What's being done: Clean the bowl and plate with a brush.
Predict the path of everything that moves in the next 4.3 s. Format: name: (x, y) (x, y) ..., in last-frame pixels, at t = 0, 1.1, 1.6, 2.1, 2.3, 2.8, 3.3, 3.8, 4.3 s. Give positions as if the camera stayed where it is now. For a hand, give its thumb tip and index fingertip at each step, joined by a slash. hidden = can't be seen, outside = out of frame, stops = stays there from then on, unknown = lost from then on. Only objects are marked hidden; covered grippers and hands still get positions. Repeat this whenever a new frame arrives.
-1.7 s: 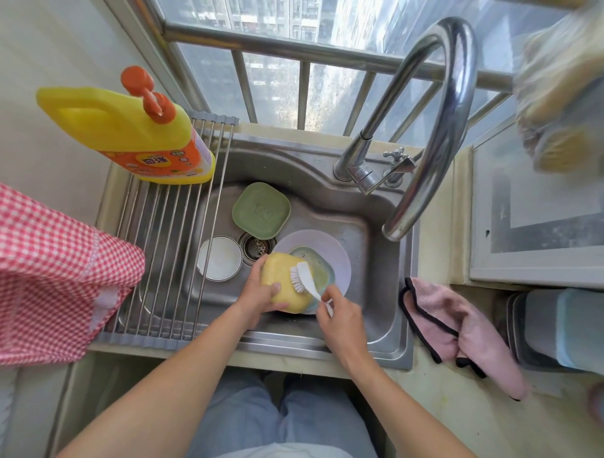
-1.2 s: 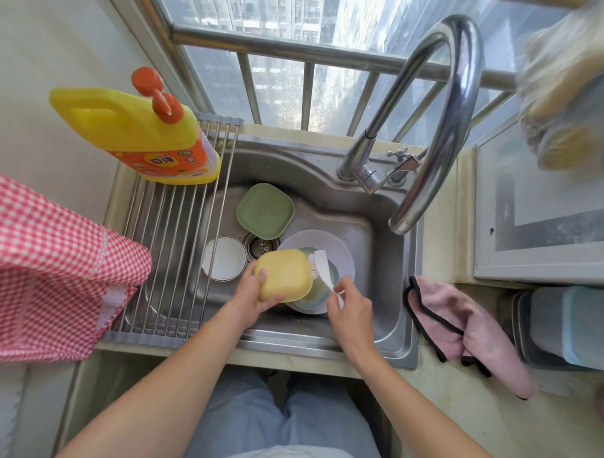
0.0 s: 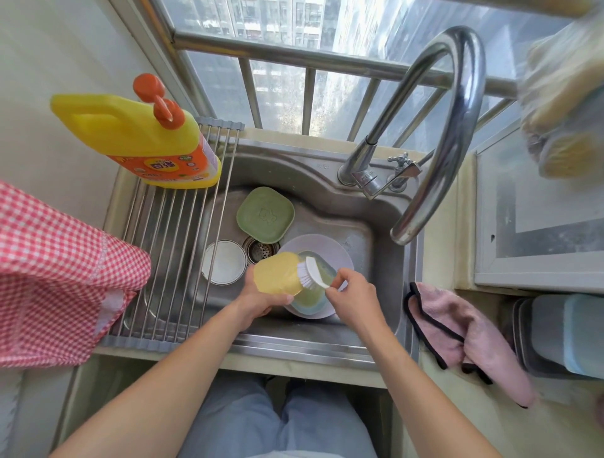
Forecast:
yellow square dish: (278, 275) (274, 220) (268, 212) stops
left hand: (290, 298)/(265, 267) (274, 230)/(272, 231) (286, 236)/(282, 235) (282, 287)/(278, 286) (285, 287)/(281, 287) (278, 295)/(288, 285) (278, 295)/(290, 290) (274, 293)/(285, 288) (277, 284)/(287, 281)
right hand: (333, 291)/(334, 293) (333, 298)/(335, 296) (328, 307)/(330, 305) (333, 300)/(332, 295) (334, 301)/(334, 297) (325, 296)/(323, 294) (336, 303)/(326, 289) (336, 292)/(329, 290) (339, 302)/(330, 285)

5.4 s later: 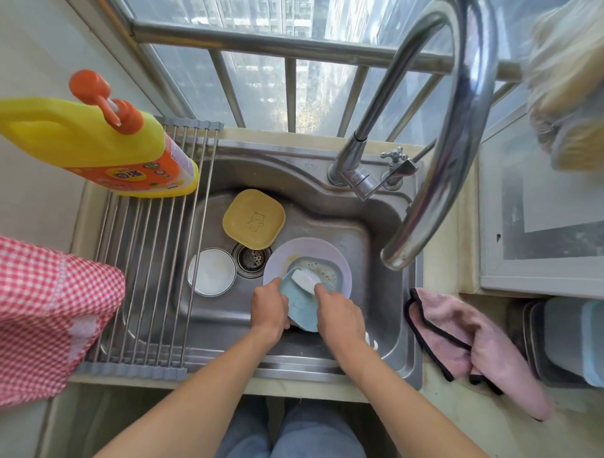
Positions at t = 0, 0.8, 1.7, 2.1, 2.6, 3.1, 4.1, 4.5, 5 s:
white dish brush: (311, 284) (316, 292) (323, 305) (320, 302) (322, 296) (306, 315) (313, 308) (315, 292) (322, 287)
light blue square dish: (306, 300) (305, 301) (303, 301) (301, 296) (303, 292) (302, 293) (304, 290) (297, 304) (298, 286)
left hand: (273, 302)/(288, 295) (273, 300)/(291, 292) (267, 296)/(284, 286) (267, 293)/(280, 279) (273, 296)/(284, 274) (270, 300)/(283, 280) (286, 282)/(292, 255) (263, 289)/(267, 272) (260, 293)/(270, 285)
right hand: (333, 311)/(322, 294) (334, 307)/(330, 308) (344, 320)/(332, 310) (343, 312)/(332, 305) (347, 308)/(335, 299) (332, 326)/(322, 322) (339, 320)/(326, 309) (337, 316)/(325, 295) (345, 311)/(332, 289)

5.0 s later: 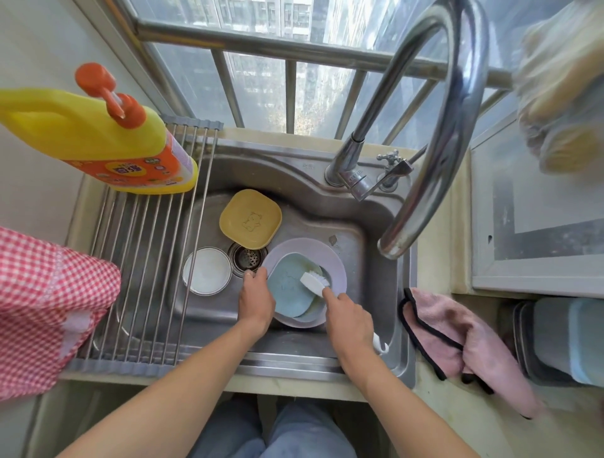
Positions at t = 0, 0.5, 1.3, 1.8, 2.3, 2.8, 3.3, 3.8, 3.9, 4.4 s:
white dish brush: (318, 286) (318, 292) (304, 311) (319, 291) (317, 298) (323, 295) (313, 293) (305, 277) (289, 287) (289, 291)
light blue square dish: (293, 285) (298, 288) (293, 288) (294, 290) (295, 289) (293, 305) (273, 298) (283, 305) (283, 312) (287, 311)
left hand: (256, 292)/(266, 285) (259, 296)/(272, 284) (262, 297)/(269, 281) (264, 298)/(270, 283) (250, 317)/(266, 305) (254, 314)/(273, 312) (252, 299)/(255, 303) (263, 302)/(266, 305) (261, 304)/(267, 304) (264, 311)/(274, 295)
right hand: (340, 310)/(328, 288) (342, 307)/(331, 298) (328, 320)/(321, 315) (343, 305)/(337, 302) (340, 307)/(336, 306) (343, 307)/(342, 307) (331, 305)/(330, 305) (322, 291)/(321, 293) (314, 301)/(313, 302) (314, 304)/(310, 305)

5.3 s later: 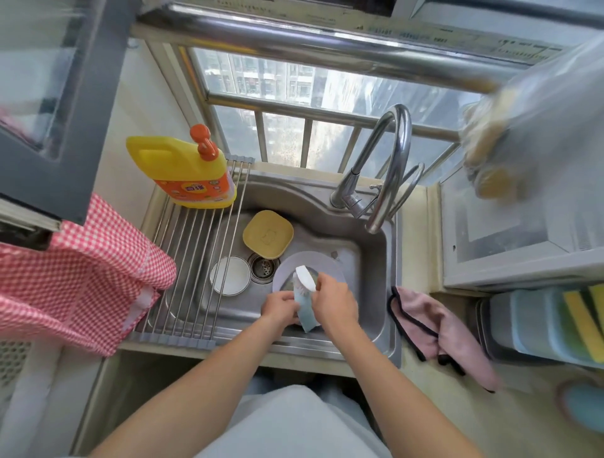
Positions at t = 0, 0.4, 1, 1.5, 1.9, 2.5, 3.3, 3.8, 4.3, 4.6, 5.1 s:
white dish brush: (307, 280) (306, 281) (311, 280) (302, 295) (325, 293) (330, 293) (312, 276) (317, 266) (323, 266) (320, 282) (324, 291)
light blue square dish: (305, 302) (302, 299) (303, 299) (299, 292) (298, 293) (296, 289) (300, 292) (297, 293) (299, 293) (303, 293) (289, 290)
left hand: (298, 310)/(304, 300) (290, 307)/(292, 296) (288, 303)/(293, 292) (285, 301)/(289, 293) (288, 305)/(290, 301) (288, 303)/(289, 296) (278, 306)/(285, 300) (268, 311)/(281, 305) (272, 313)/(279, 307) (290, 318)/(292, 310) (287, 275)/(266, 262)
right hand: (321, 292)/(317, 293) (326, 296)/(321, 295) (325, 298)/(326, 300) (318, 314)/(318, 315) (335, 313)/(335, 316) (340, 312)/(339, 315) (330, 297)/(328, 299) (340, 277)/(341, 281) (342, 277)/(342, 279) (338, 294)/(335, 295) (338, 303)/(336, 302)

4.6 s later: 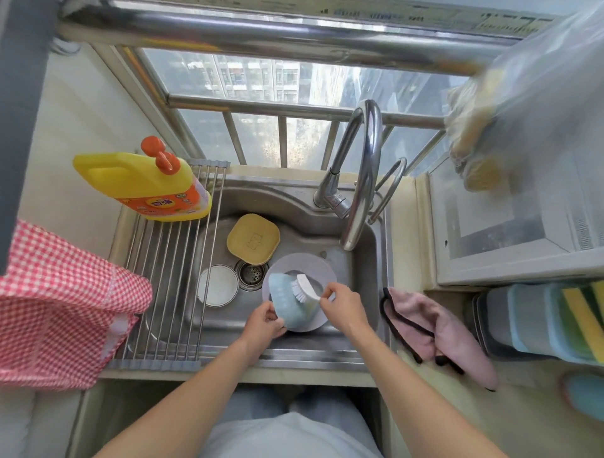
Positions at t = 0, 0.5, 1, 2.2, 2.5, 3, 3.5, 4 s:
white dish brush: (308, 290) (313, 297) (316, 284) (316, 270) (319, 273) (299, 273) (318, 294) (303, 297)
light blue square dish: (292, 301) (278, 297) (287, 294) (287, 293) (289, 294) (285, 293) (282, 298) (250, 237)
left hand: (280, 328)/(281, 319) (275, 282)/(253, 270) (282, 308)/(269, 292) (282, 319)/(276, 304) (282, 321)/(277, 306) (283, 318)/(277, 306) (275, 291)/(277, 289) (257, 254)/(257, 254)
right hand: (327, 301)/(323, 303) (329, 308)/(327, 307) (328, 300)/(327, 300) (331, 282)/(331, 284) (334, 284)/(334, 287) (320, 288)/(320, 290) (333, 311)/(332, 312) (316, 313)/(318, 312)

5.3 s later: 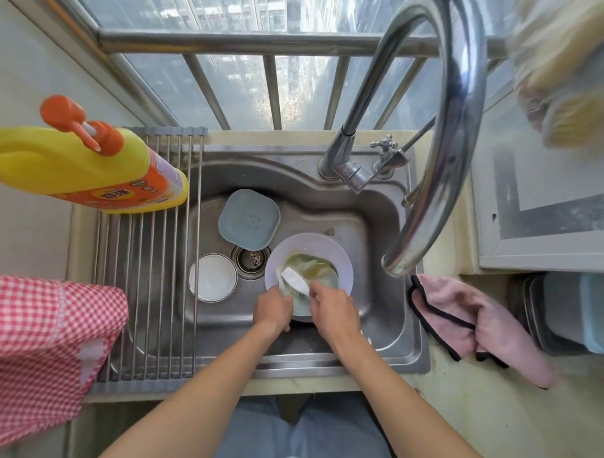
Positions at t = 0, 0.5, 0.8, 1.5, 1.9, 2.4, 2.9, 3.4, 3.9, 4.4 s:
white dish brush: (297, 282) (323, 286) (303, 305) (304, 289) (307, 289) (301, 308) (301, 306) (327, 288) (323, 313) (315, 315)
gray square dish: (307, 291) (308, 297) (310, 297) (316, 297) (319, 297) (319, 301) (312, 304) (305, 301) (309, 307) (310, 308)
left hand: (282, 298)/(282, 302) (282, 299)/(283, 300) (277, 303)/(282, 303) (280, 308)/(285, 305) (281, 305)/(287, 304) (279, 305)/(284, 304) (283, 311)/(283, 297) (281, 308)/(283, 293) stops
right hand: (320, 296)/(315, 296) (348, 305)/(334, 295) (326, 316)/(319, 317) (321, 307)/(315, 305) (326, 305)/(319, 302) (324, 316)/(316, 313) (327, 313)/(319, 313) (350, 303)/(341, 300) (348, 320)/(344, 320) (340, 320)/(331, 321)

